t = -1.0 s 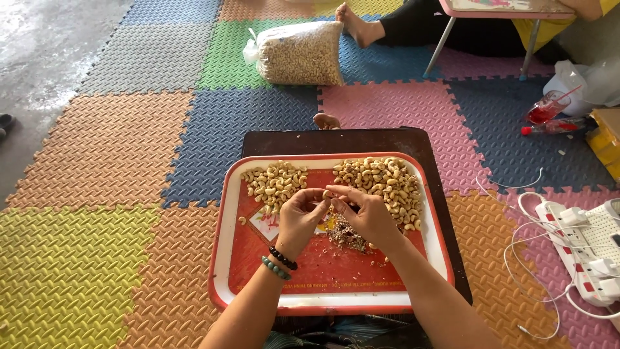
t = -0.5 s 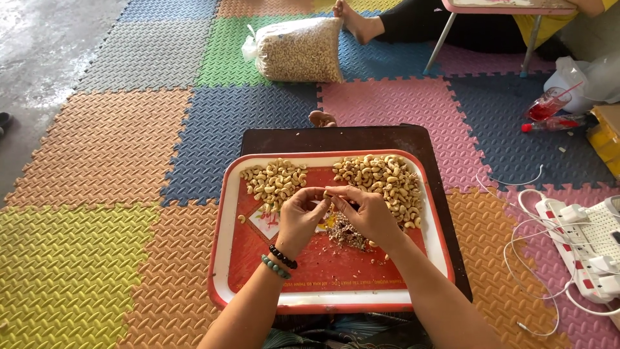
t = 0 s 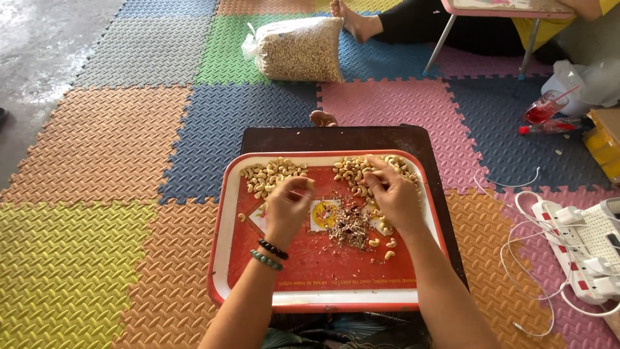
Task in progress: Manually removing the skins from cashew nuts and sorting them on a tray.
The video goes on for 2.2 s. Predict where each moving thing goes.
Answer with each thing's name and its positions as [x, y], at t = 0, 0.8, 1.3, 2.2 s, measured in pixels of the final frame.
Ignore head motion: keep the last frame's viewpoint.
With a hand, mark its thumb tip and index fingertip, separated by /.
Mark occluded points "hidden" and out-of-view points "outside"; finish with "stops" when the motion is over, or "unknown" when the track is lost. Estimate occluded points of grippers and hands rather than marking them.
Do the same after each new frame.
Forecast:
cashew nut: [367, 173] [339, 189] [331, 196] [339, 197]
left hand: [312, 189]/[308, 180] [331, 198]/[335, 185] [333, 201]/[328, 189] [332, 202]/[334, 195]
right hand: [366, 175]/[367, 159] [340, 196]/[343, 162] [331, 203]/[340, 167] [340, 200]/[345, 171]

